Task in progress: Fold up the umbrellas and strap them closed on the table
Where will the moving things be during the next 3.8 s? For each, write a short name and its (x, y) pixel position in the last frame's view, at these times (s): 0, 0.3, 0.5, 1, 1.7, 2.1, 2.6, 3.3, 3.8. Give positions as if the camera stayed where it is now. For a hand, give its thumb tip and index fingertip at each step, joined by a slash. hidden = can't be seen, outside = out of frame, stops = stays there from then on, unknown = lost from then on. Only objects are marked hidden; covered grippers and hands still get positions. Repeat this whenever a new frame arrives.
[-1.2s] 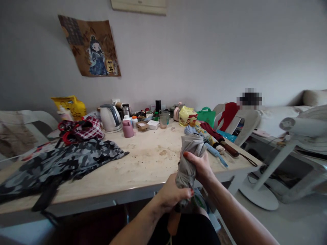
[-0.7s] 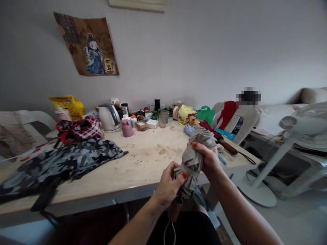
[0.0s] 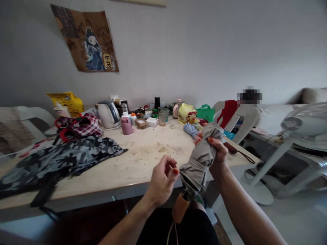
grey folding umbrella with wooden handle: (199, 165) (196, 167) (195, 166) (204, 162) (194, 167) (190, 166) (185, 168) (179, 174) (170, 163)
left hand: (175, 165)/(174, 168) (182, 167)/(177, 177) (177, 168)/(176, 170) (169, 170)/(170, 177) (178, 166)/(178, 173) (173, 160)/(174, 160) (193, 183)/(186, 175) (190, 185)/(186, 187) (184, 168)/(180, 169)
right hand: (210, 138)/(201, 136) (203, 144)/(198, 139) (201, 144)/(197, 138) (214, 137)/(209, 132) (201, 141)/(195, 136) (198, 136)/(193, 133) (185, 142)/(195, 125) (190, 155)/(186, 135) (181, 147)/(181, 135)

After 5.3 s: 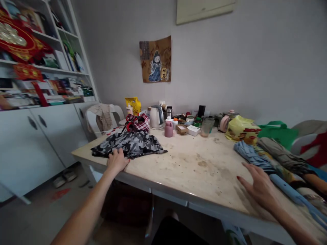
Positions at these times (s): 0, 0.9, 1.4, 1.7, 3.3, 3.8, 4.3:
grey-black camouflage umbrella: (129, 144) (156, 155) (202, 161) (196, 153) (201, 168) (206, 160) (213, 172)
left hand: (128, 159)/(121, 152) (172, 96)/(166, 86) (205, 104)/(202, 98) (195, 131)/(194, 119) (198, 138)/(197, 131) (188, 131)/(187, 127) (197, 160)/(197, 145)
right hand: (240, 174)/(242, 164) (235, 151)/(240, 136) (261, 139)/(259, 135) (275, 149)/(279, 149) (221, 154)/(210, 140) (240, 131)/(237, 132) (215, 146)/(213, 137)

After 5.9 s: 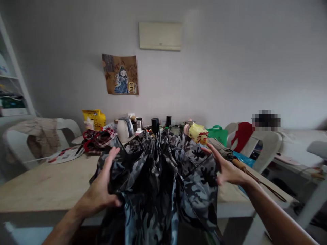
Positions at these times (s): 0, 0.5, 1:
grey-black camouflage umbrella: (161, 180) (165, 170) (173, 178)
left hand: (119, 193)/(114, 148) (162, 148)/(162, 139) (179, 159)/(179, 153)
right hand: (224, 176)/(209, 141) (158, 153)/(156, 140) (168, 162)/(164, 155)

